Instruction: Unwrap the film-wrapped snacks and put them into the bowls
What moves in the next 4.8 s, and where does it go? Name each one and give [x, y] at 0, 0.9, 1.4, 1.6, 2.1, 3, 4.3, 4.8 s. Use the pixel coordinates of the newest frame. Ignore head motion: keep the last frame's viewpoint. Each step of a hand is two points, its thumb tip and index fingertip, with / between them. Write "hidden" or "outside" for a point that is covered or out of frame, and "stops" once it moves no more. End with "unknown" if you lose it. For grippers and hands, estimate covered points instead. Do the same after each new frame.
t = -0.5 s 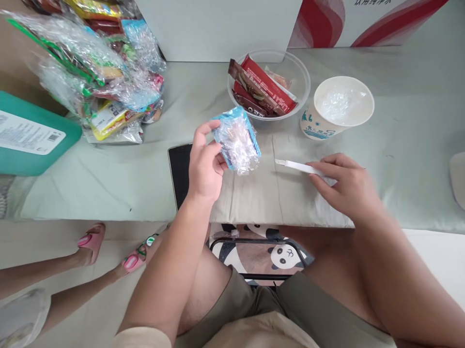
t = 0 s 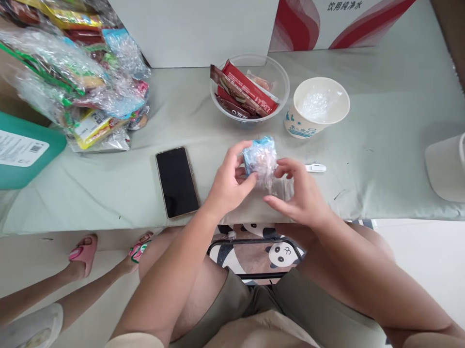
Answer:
blue snack packet: [259, 158] [252, 165] [251, 189] [250, 180] [249, 168] [247, 173] [270, 176] [288, 164]
clear plastic film: [263, 164] [275, 171] [276, 187] [280, 164] [267, 141] [263, 183] [282, 177] [213, 172]
left hand: [261, 176]/[252, 144] [262, 167]/[247, 141] [259, 192]/[266, 181] [252, 179]/[260, 167] [249, 151]/[256, 148] [234, 144]/[251, 153] [260, 167]/[259, 178] [190, 153]/[189, 167]
right hand: [267, 191]/[274, 165] [303, 166]/[299, 160] [305, 152]/[306, 152] [334, 142]/[339, 136] [271, 179]/[264, 181] [287, 179]/[279, 179] [274, 173]/[280, 156] [296, 163]/[296, 156]

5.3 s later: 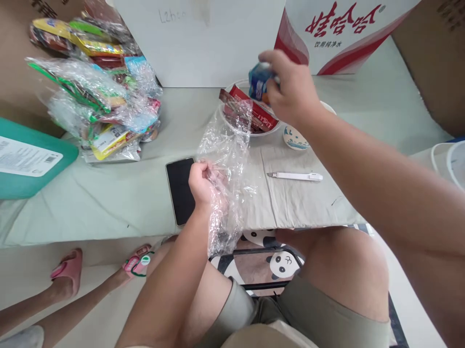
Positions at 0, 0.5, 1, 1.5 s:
blue snack packet: [262, 82] [260, 102] stops
clear plastic film: [227, 179] [228, 183] [291, 182] [272, 183]
left hand: [209, 162]/[207, 173] [227, 164]/[219, 178] [259, 170]/[255, 182] [228, 160]/[234, 170]
right hand: [268, 87]/[256, 64] [265, 167]/[258, 147] [300, 164]/[292, 166] [321, 155]/[312, 162]

